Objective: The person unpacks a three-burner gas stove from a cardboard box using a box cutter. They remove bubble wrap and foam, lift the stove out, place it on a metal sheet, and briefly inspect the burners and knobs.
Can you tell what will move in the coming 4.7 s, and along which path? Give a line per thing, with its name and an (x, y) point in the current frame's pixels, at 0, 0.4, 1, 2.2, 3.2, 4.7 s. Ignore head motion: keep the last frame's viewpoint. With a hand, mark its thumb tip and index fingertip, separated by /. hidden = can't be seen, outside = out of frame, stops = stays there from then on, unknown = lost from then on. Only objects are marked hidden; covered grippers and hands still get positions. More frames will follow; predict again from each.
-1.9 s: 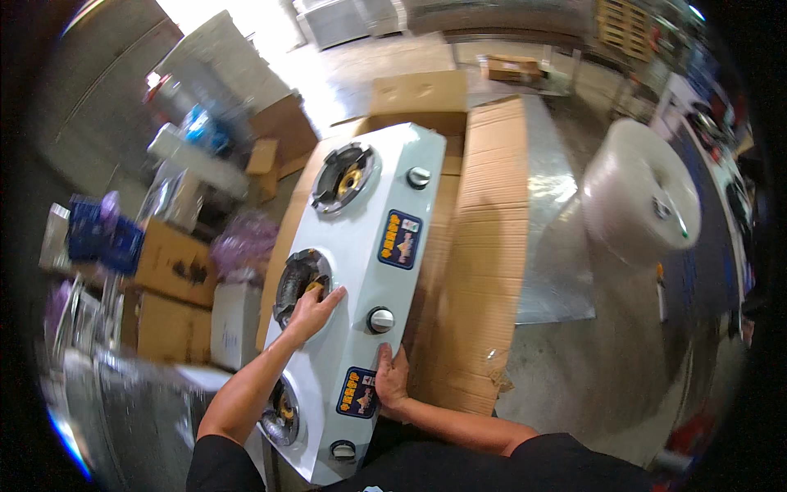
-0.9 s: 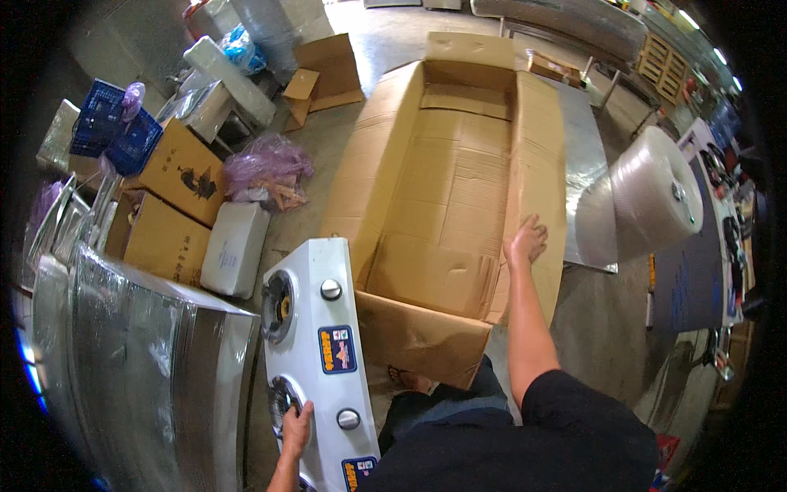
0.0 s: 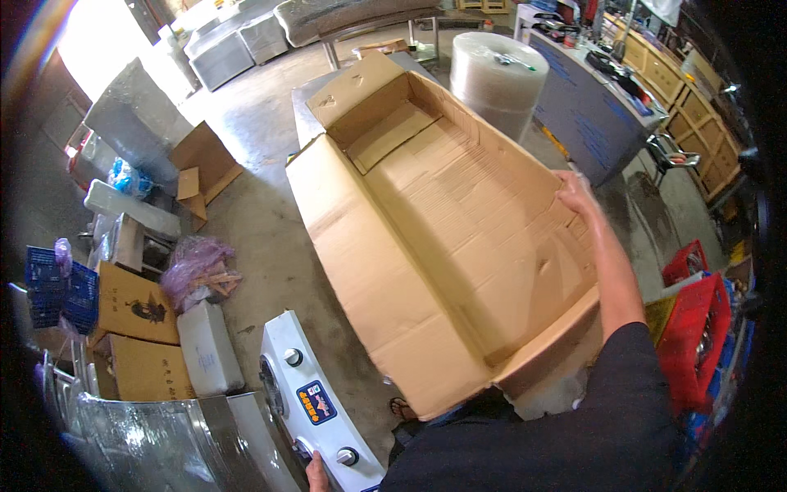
white three-burner gas stove: (314, 412) (317, 413) (318, 390) (251, 278) (284, 240) (315, 166)
long open cardboard box: (455, 240) (525, 295) (600, 343) (542, 391) stops
left hand: (314, 449)/(327, 452) (303, 440)/(311, 446) (298, 411)/(305, 421) (261, 302)/(243, 299) (251, 240)/(260, 218) (294, 163)/(311, 150)
right hand: (556, 193)/(549, 173) (645, 292)/(647, 267) (651, 397)/(666, 386) (340, 290)/(339, 292) (290, 296)/(301, 291) (267, 271)/(265, 271)

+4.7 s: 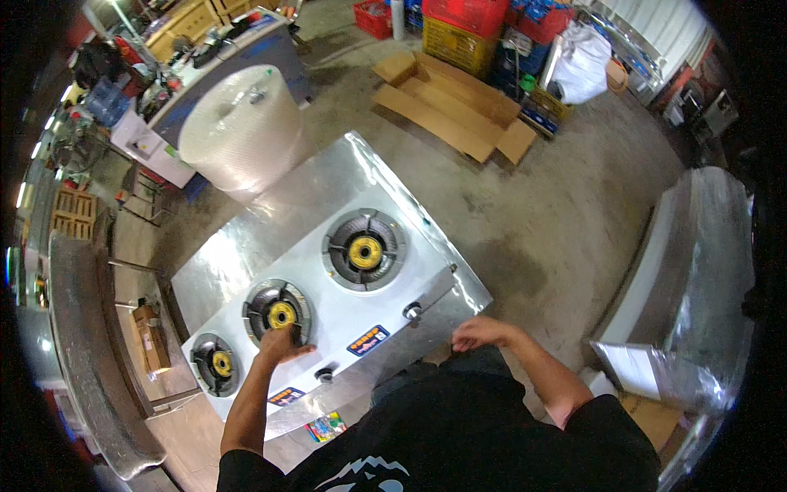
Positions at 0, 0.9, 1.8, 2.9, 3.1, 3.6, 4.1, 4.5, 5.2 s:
white three-burner gas stove: (314, 314) (333, 308) (322, 305) (317, 301) (317, 301) (306, 313) (307, 313) (314, 327) (306, 302)
small metal gas valve fitting: (256, 93) (256, 93) (256, 93) (256, 93) (256, 93) (256, 93) (256, 93) (256, 93) (226, 85)
left hand: (313, 351)/(292, 338) (446, 294)/(434, 288) (402, 237)/(380, 247) (435, 323)/(441, 329) (429, 326)/(437, 325) (414, 308)/(425, 321) (419, 310)/(432, 316) (429, 323)/(440, 332) (352, 252)/(343, 263)
right hand: (454, 334)/(454, 343) (543, 309)/(541, 310) (573, 241)/(575, 247) (406, 147)/(405, 150) (363, 179)/(358, 181) (368, 228)/(357, 225) (371, 223)/(351, 222) (324, 186)/(309, 185) (233, 115)/(227, 113)

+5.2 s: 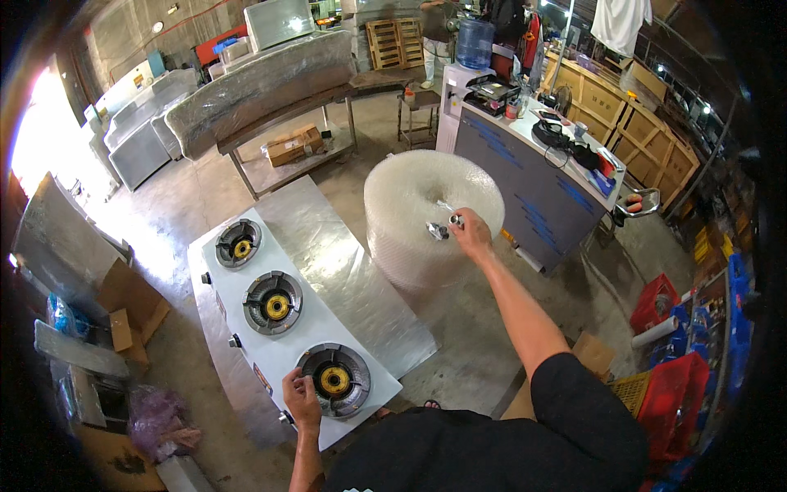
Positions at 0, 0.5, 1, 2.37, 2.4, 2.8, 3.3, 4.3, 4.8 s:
small metal gas valve fitting: (456, 220) (396, 316) (394, 335) (382, 373) (382, 372) (379, 375) (389, 380) (386, 419) (350, 452)
left hand: (308, 378)/(299, 370) (381, 345)/(369, 324) (385, 345)/(383, 334) (364, 375)/(363, 370) (362, 374)/(360, 367) (377, 376)/(368, 361) (382, 370)/(382, 369) (382, 420)/(382, 414) (344, 449)/(344, 442)
right hand: (453, 226)/(455, 218) (394, 325)/(398, 306) (388, 345)/(388, 327) (383, 381)/(382, 360) (381, 380)/(381, 359) (380, 382)/(379, 364) (386, 388)/(383, 372) (386, 427)/(383, 413) (351, 455)/(353, 444)

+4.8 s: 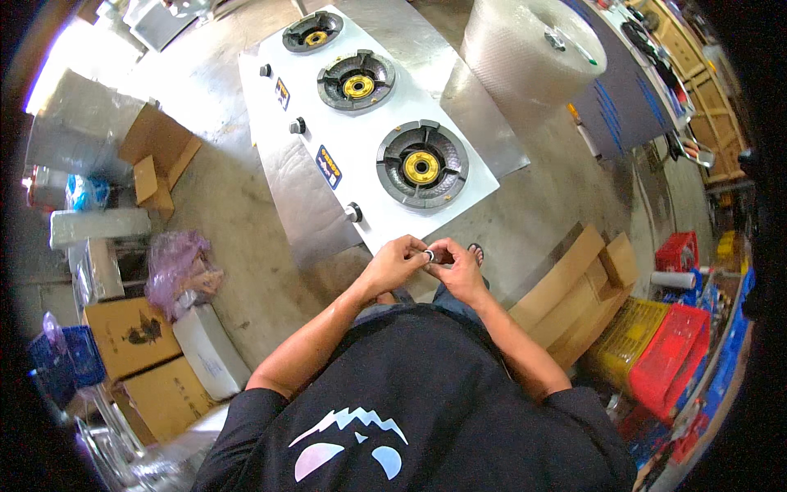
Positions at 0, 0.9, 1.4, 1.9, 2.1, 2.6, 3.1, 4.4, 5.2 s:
small metal gas valve fitting: (432, 256) (401, 267) stops
left hand: (421, 255)/(418, 249) (375, 266)/(383, 233) (376, 269)/(384, 233) (377, 270)/(384, 233) (377, 270)/(384, 232) (377, 271)/(384, 233) (376, 272)/(384, 233) (374, 272)/(383, 234) (367, 269)/(382, 234)
right hand: (426, 265)/(430, 251) (395, 269)/(403, 263) (399, 267)/(402, 267) (408, 260)/(395, 273) (409, 257)/(394, 271) (407, 256)/(397, 268) stops

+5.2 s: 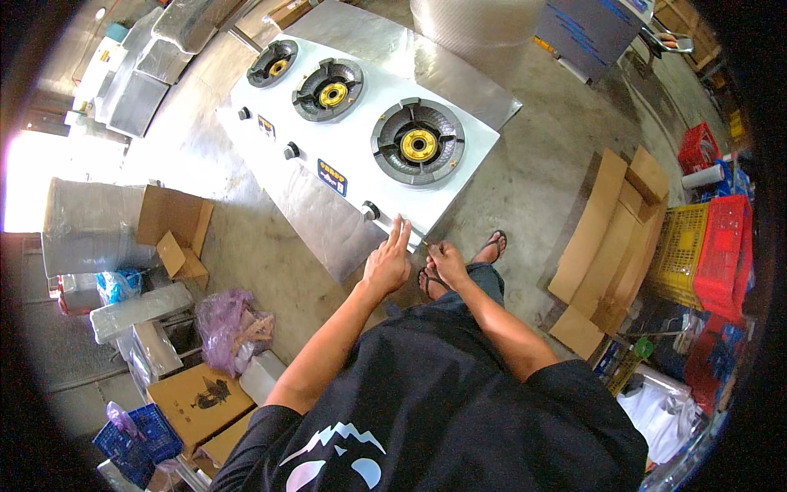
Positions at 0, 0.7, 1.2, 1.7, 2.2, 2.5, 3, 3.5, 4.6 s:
small metal gas valve fitting: (434, 250) (435, 252) (432, 248) (439, 250) (438, 256) (431, 266) (423, 265) (434, 262) (449, 262)
left hand: (401, 262)/(404, 223) (400, 260)/(404, 222) (403, 262)/(405, 222) (408, 254)/(398, 238) (435, 254)/(443, 259) (427, 256)/(434, 260) (426, 258)/(429, 273) (432, 255)/(438, 260) (447, 258)/(456, 257)
right hand: (433, 240)/(428, 254) (435, 242)/(427, 259) (434, 243)/(430, 257) (452, 245)/(452, 254) (496, 221)/(496, 221) (497, 186)/(495, 183) (464, 157)/(465, 127) (472, 158)/(468, 129) (488, 153)/(484, 119)

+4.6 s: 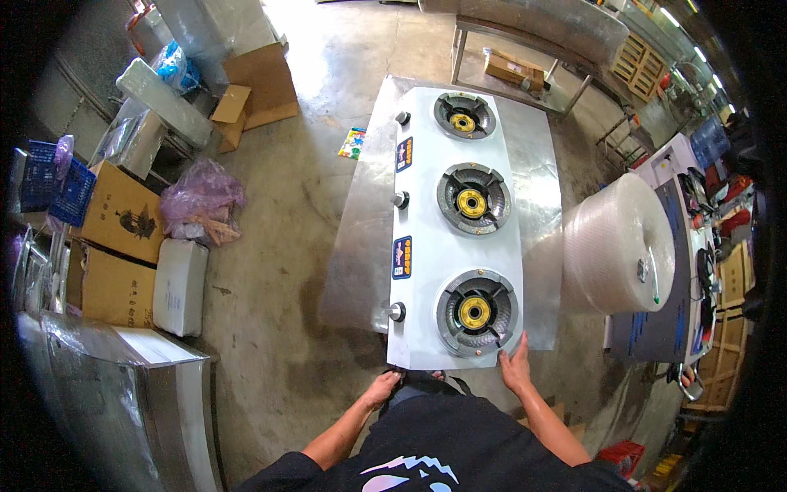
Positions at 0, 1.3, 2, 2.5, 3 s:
white three-burner gas stove: (455, 231) (461, 212) (539, 211) (547, 217) (539, 228)
small metal gas valve fitting: (396, 376) (406, 379) (514, 400) (542, 393) (547, 392)
left hand: (399, 374)/(404, 378) (408, 351)/(400, 352) (538, 371)/(511, 358) (565, 364)/(543, 352) (477, 364)/(470, 361)
right hand: (501, 354)/(525, 332) (505, 346)/(517, 335) (573, 336)/(573, 325) (571, 339)/(576, 317) (579, 338)/(588, 318)

